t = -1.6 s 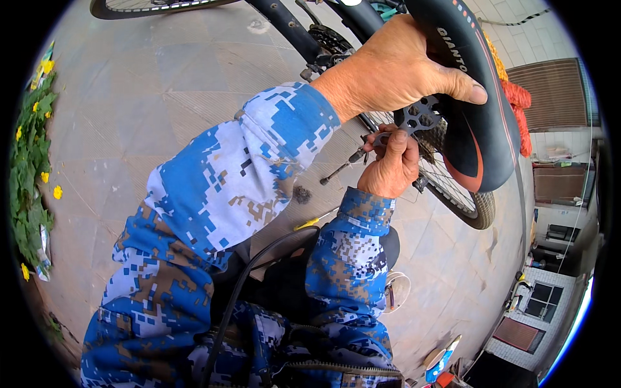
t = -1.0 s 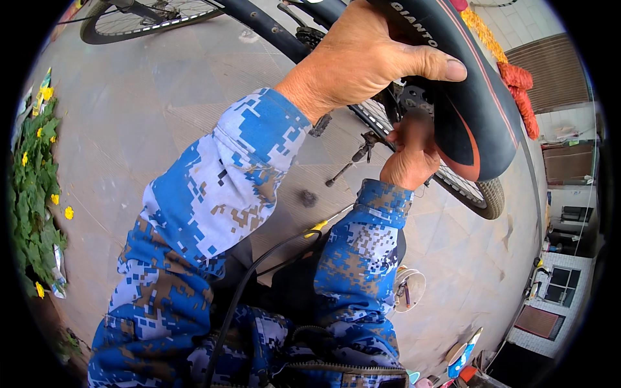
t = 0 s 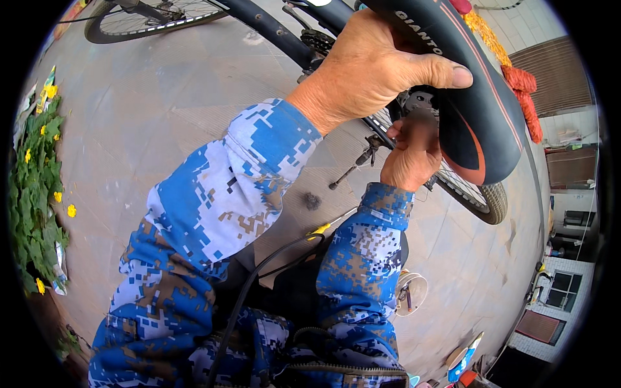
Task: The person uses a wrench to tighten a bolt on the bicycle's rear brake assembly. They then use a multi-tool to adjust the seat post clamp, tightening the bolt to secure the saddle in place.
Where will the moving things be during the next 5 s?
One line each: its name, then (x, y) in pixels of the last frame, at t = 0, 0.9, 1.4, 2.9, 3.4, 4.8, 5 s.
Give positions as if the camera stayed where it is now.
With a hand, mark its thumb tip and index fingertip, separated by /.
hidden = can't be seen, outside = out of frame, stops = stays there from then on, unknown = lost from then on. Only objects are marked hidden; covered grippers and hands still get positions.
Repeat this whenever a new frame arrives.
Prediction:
flat metal multi-hole wrench: (415, 107) (414, 111) hidden (392, 113) (406, 112) (419, 111) (419, 109)
black and red bicycle saddle: (470, 82) (472, 75) (487, 84) (458, 72) (459, 69) stops
left hand: (473, 80)/(471, 40) (487, 70)/(482, 36) (497, 102)/(483, 55) (455, 76)/(447, 43) (459, 81)/(448, 44) (464, 87)/(451, 37) (464, 87)/(454, 40)
right hand: (421, 118)/(422, 114) (422, 111)/(407, 115) (430, 113)/(402, 99) (375, 110)/(381, 122) (391, 104)/(397, 110) (403, 100)/(422, 99) (405, 99)/(420, 101)

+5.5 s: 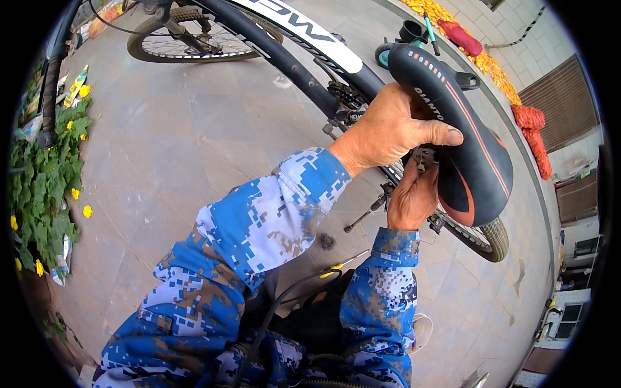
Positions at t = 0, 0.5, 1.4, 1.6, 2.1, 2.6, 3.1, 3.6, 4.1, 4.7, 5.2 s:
flat metal multi-hole wrench: (422, 160) (425, 167) (424, 159) (428, 158) (435, 160) (439, 156) (441, 152) (403, 169) (404, 186) (419, 190) (408, 183)
black and red bicycle saddle: (462, 134) (470, 144) (471, 148) (470, 145) (476, 146) (486, 138) (486, 137) (473, 139) stops
left hand: (465, 144)/(462, 111) (466, 150)/(463, 117) (466, 150)/(462, 120) (468, 152)/(465, 118) (480, 157)/(475, 116) (490, 147)/(485, 116) (489, 143)/(484, 112) (473, 145)/(469, 111) (472, 138)/(470, 113) stops
right hand: (416, 159)/(428, 156) (418, 168)/(432, 163) (415, 162)/(425, 158) (421, 161)/(432, 157) (413, 156)/(423, 155) (415, 148)/(421, 147) (414, 141)/(414, 137) (387, 168)/(397, 164) (401, 180)/(397, 165) (436, 180)/(424, 173) (411, 176)/(401, 172)

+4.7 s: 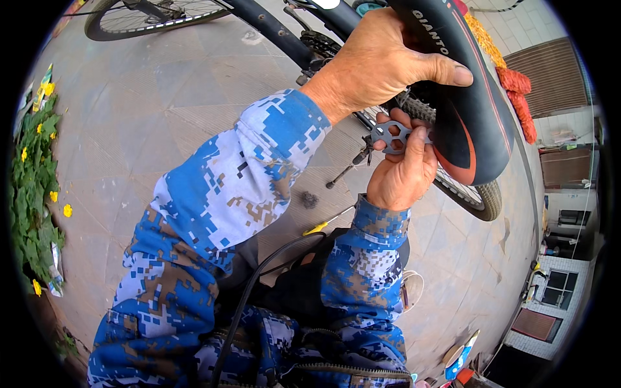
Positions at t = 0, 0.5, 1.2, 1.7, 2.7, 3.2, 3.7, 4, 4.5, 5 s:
flat metal multi-hole wrench: (406, 138) (391, 129) (411, 110) (417, 111) (416, 108) (421, 107) (415, 106) (410, 104) (416, 103) (421, 101)
black and red bicycle saddle: (466, 78) (467, 78) (465, 80) (461, 82) (458, 81) (466, 79) (457, 75) (453, 69) (459, 68) (466, 69)
left hand: (472, 79)/(469, 53) (474, 76)/(469, 55) (474, 84)/(474, 56) (471, 85)/(472, 58) (470, 84)/(470, 53) (482, 78)/(479, 51) (472, 66)/(471, 49) (468, 60)/(463, 48) (474, 58)/(469, 46) (480, 62)/(474, 50)
right hand: (424, 126)/(410, 119) (395, 122)/(383, 118) (406, 107)/(394, 103) (407, 112)/(404, 107) (416, 112)/(422, 106) (423, 113)/(428, 109) (418, 106)/(423, 100) (415, 102)/(418, 97) (412, 97)/(403, 91) (416, 95)/(401, 84)

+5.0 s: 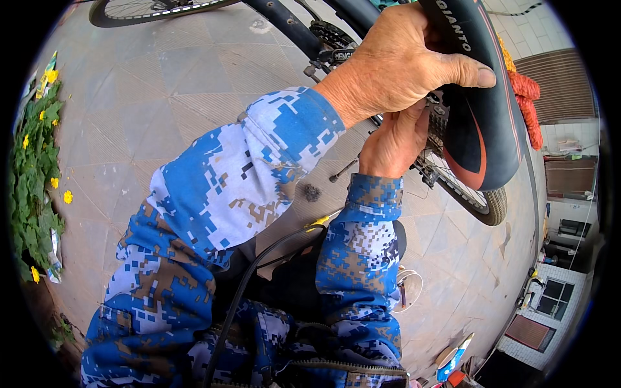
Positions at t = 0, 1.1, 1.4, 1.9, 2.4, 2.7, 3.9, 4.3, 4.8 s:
flat metal multi-hole wrench: (430, 104) (412, 126) (408, 131) (467, 175) (494, 178) (493, 182) (416, 136) (427, 126) (428, 117)
black and red bicycle saddle: (480, 80) (492, 82) (477, 77) (491, 77) (498, 99) (498, 104) (500, 98) stops
left hand: (497, 75)/(490, 59) (498, 98)/(493, 60) (489, 94)/(480, 54) (488, 79)/(481, 43) (486, 115)/(483, 57) (491, 130)/(491, 69) (509, 112)/(503, 71) (502, 122)/(498, 75) (522, 117)/(519, 72)
right hand: (426, 98)/(411, 84) (418, 97)/(397, 77) (426, 128)/(403, 118) (484, 169)/(475, 153) (504, 170)/(497, 151) (497, 173)/(492, 158) (415, 138)/(409, 125) (429, 126)/(426, 109) (431, 114)/(430, 98)

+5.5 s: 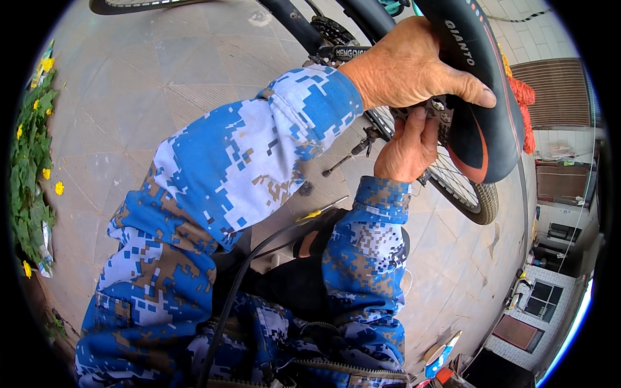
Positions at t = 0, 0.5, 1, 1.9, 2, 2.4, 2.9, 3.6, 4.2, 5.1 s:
flat metal multi-hole wrench: (423, 113) (415, 110) (424, 111) (417, 110) (416, 110) (413, 110) (412, 116) (406, 108) (418, 118) (416, 129)
black and red bicycle saddle: (483, 85) (475, 82) (484, 89) (485, 80) (483, 80) (485, 84) (481, 82) (467, 80) (476, 89) (469, 86)
left hand: (486, 115)/(476, 68) (478, 111)/(468, 67) (488, 115)/(479, 70) (493, 107)/(481, 64) (491, 106)/(480, 64) (491, 111)/(483, 70) (494, 99)/(488, 67) (490, 98)/(490, 61) (478, 119)/(469, 73) (480, 99)/(478, 64)
right hand: (419, 106)/(417, 95) (416, 103)/(408, 91) (420, 102)/(409, 86) (400, 80)/(389, 65) (399, 81)/(388, 65) (383, 95)/(376, 91) (396, 110)/(392, 114) (398, 104)/(398, 106) (410, 117)/(407, 116) (417, 124)/(408, 125)

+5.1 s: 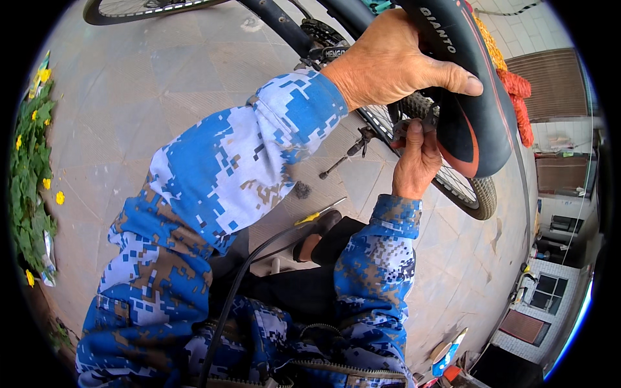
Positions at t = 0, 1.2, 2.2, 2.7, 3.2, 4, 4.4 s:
flat metal multi-hole wrench: (415, 126) (412, 113) hidden hidden hidden hidden hidden
black and red bicycle saddle: (469, 78) (465, 75) (474, 76) (481, 72) (476, 67) (473, 77) (472, 74)
left hand: (482, 90)/(476, 54) (472, 105)/(456, 60) (485, 102)/(475, 66) (491, 101)/(481, 60) (485, 95)/(472, 56) (486, 105)/(470, 69) (480, 98)/(467, 63)
right hand: (416, 120)/(407, 122) (410, 106)/(417, 105) (391, 91)/(383, 86) (372, 74)/(364, 67) (371, 75)/(363, 69) (399, 103)/(393, 108) (395, 97)/(386, 107)

